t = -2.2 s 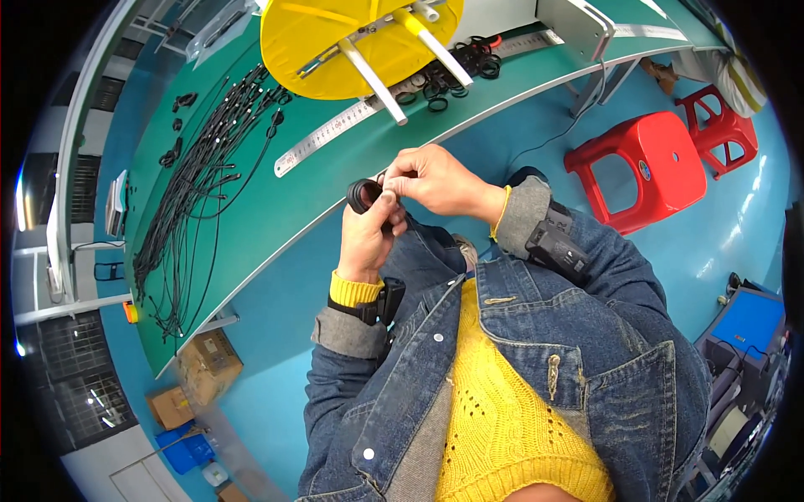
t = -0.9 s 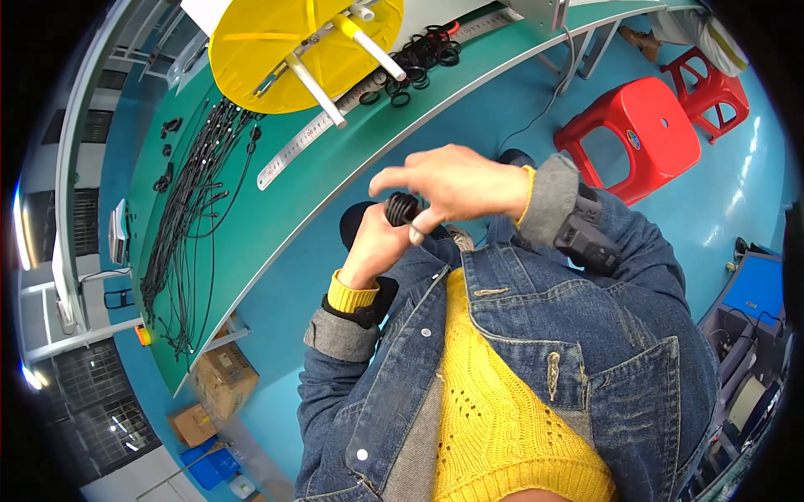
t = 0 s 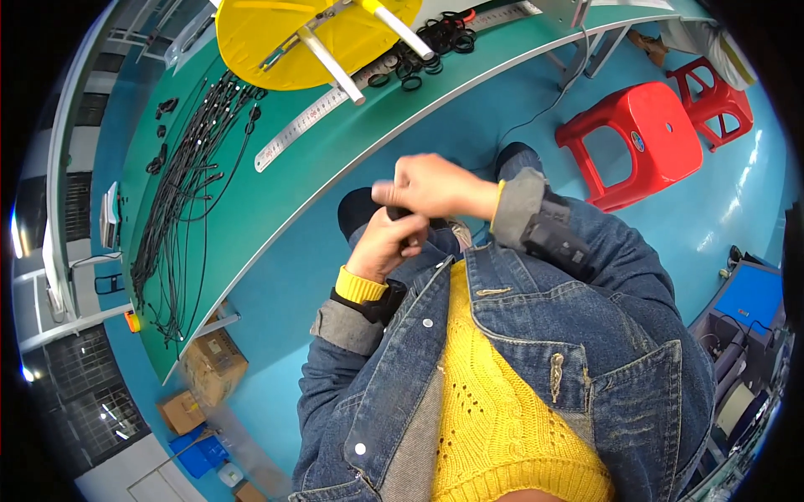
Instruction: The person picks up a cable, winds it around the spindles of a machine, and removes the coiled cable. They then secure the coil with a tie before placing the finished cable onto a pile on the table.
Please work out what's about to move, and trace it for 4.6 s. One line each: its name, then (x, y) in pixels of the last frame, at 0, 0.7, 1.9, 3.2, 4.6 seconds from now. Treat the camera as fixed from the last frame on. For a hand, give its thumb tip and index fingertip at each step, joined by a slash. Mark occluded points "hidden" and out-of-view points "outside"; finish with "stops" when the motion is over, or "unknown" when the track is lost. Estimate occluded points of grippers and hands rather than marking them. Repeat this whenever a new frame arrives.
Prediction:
black cable: (400, 213) (350, 205) (186, 82) stops
black cable: (229, 182) (229, 182) (347, 186) (313, 91) (358, 73)
left hand: (421, 211)/(430, 212) (335, 193)/(353, 199) (279, 219)/(280, 223) (294, 101)/(291, 85) (359, 81)/(354, 53)
right hand: (377, 180)/(404, 186) (460, 177)/(468, 191) (440, 158)/(435, 113) (491, 93)/(492, 91) (405, 73)/(421, 73)

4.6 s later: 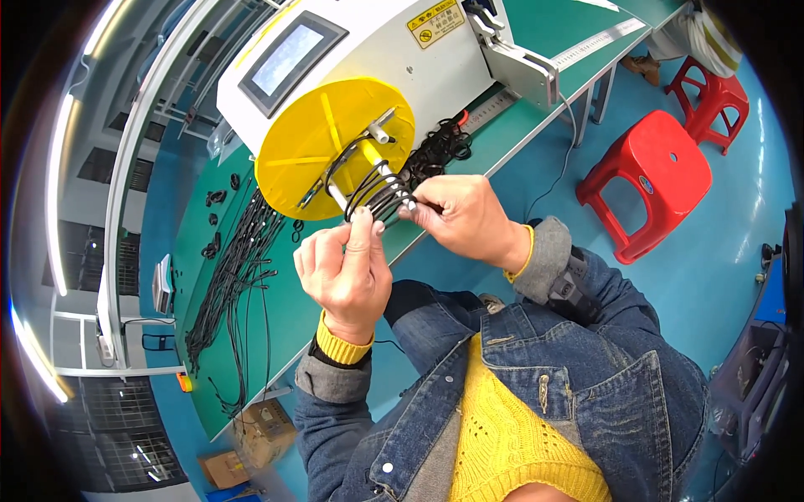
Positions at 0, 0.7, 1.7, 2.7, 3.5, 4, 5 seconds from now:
black cable: (377, 196) (379, 193) (456, 315) (447, 312) (396, 286) (369, 223) (342, 242)
black elastic tie: hidden hidden hidden (427, 193) (431, 195) (420, 199) (415, 234)
left hand: (373, 223)/(363, 206) (365, 215)/(326, 171) (441, 298)/(433, 285) (476, 324)/(472, 322) (434, 281)/(437, 282) (405, 214)/(400, 212) (374, 235)/(372, 225)
right hand: (407, 208)/(419, 204) (398, 197)/(379, 122) (463, 295)/(468, 285) (459, 295)/(451, 289) (432, 202)/(425, 190) (416, 205)/(417, 203) (408, 233)/(410, 235)

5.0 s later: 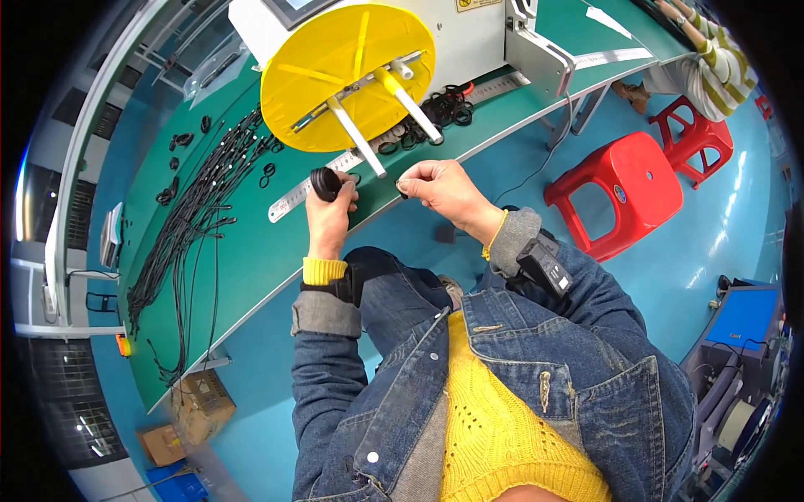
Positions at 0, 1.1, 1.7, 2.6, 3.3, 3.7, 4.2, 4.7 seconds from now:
black cable: (325, 183) (414, 249) (411, 233) (372, 227) (312, 278) (340, 259) (360, 269) hidden
black elastic tie: (402, 190) (409, 254) hidden hidden hidden hidden hidden hidden
left hand: (356, 186)/(355, 176) (426, 264)/(421, 256) (409, 250)/(414, 241) (385, 219)/(381, 210) (370, 242)/(374, 235) (373, 252)/(377, 248) (411, 279)/(416, 272) (414, 260)/(408, 249)
right hand: (398, 184)/(399, 188) (416, 255)/(391, 226) (402, 224)/(412, 217) (404, 203)/(412, 193) (367, 238)/(378, 228) (373, 226)/(380, 221) (392, 272)/(388, 262) (384, 257)/(407, 244)

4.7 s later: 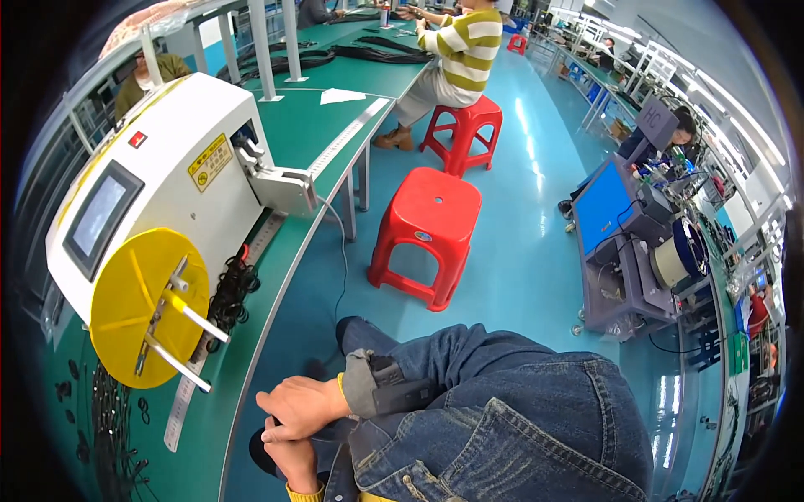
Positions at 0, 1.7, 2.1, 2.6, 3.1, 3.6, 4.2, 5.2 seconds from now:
black cable: hidden hidden hidden (296, 400) (158, 324) (150, 334) (154, 338) (181, 327)
left hand: (296, 417)/(285, 412) (123, 486)/(124, 484) outside/(224, 501) (291, 431)/(300, 422) (153, 363)/(152, 357) (155, 359)/(151, 350) (153, 381)/(144, 369) (180, 355)/(166, 327)
right hand: (271, 432)/(280, 410) (319, 422)/(328, 414) (271, 431)/(251, 412) (310, 385)/(281, 371) (200, 304)/(196, 295) (244, 303)/(253, 297) (285, 327)/(293, 323) (207, 340)/(214, 333)

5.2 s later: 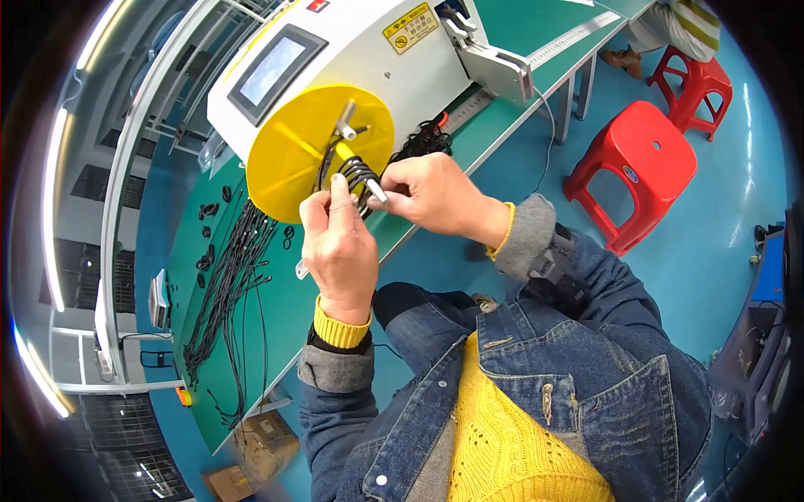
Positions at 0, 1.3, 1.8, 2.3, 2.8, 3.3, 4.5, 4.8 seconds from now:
black cable: (356, 178) (360, 179) (422, 249) (432, 300) (432, 307) (383, 312) (404, 299) (414, 297)
black elastic tie: (358, 232) (358, 232) (358, 232) (358, 232) (358, 232) (358, 232) (426, 272) (421, 308)
left hand: (346, 203)/(339, 174) (362, 199)/(349, 192) (435, 262)/(420, 263) (447, 282)/(454, 288) (459, 324)/(456, 320) (416, 311)/(418, 313) (430, 298)/(432, 299) (439, 307)/(440, 303)
right hand: (382, 196)/(393, 190) (377, 182)/(376, 160) (428, 242)/(434, 229) (434, 285)/(435, 275) (437, 308)/(428, 296) (401, 291)/(389, 279) (437, 284)/(427, 283) (428, 302)/(413, 290)

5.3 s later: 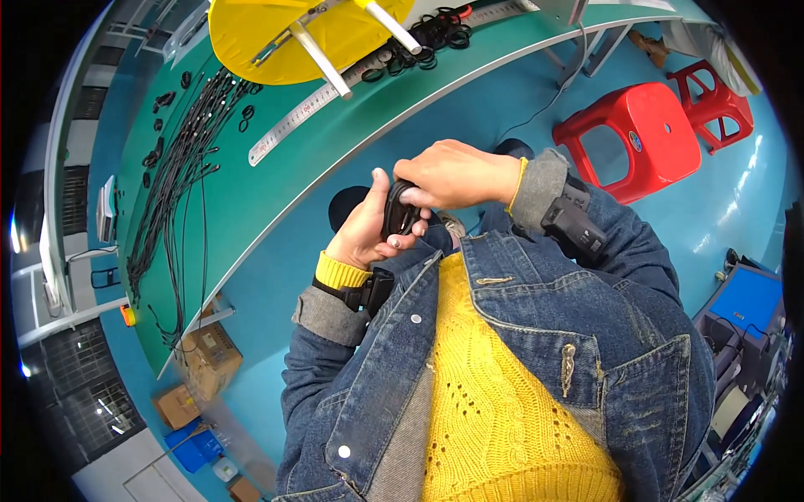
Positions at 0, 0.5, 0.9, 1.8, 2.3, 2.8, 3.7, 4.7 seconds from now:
black cable: (400, 211) (400, 211) (404, 208) (160, 148) stops
black cable: (205, 238) (205, 238) (205, 238) (205, 238) (197, 184) (322, 216) (439, 152) (308, 20)
left hand: (374, 164)/(428, 204) (394, 181)/(415, 209) (419, 221)/(424, 225) (177, 161)/(182, 162) (205, 189)/(201, 182) (302, 221)/(298, 213) (407, 185)/(417, 186) (289, 75)/(291, 68)
right hand: (409, 196)/(407, 180) (415, 195)/(418, 186) (418, 207)/(417, 194) (394, 203)/(409, 213) (418, 217)/(424, 215) (380, 200)/(355, 169) (494, 132)/(479, 105) (406, 19)/(409, 10)

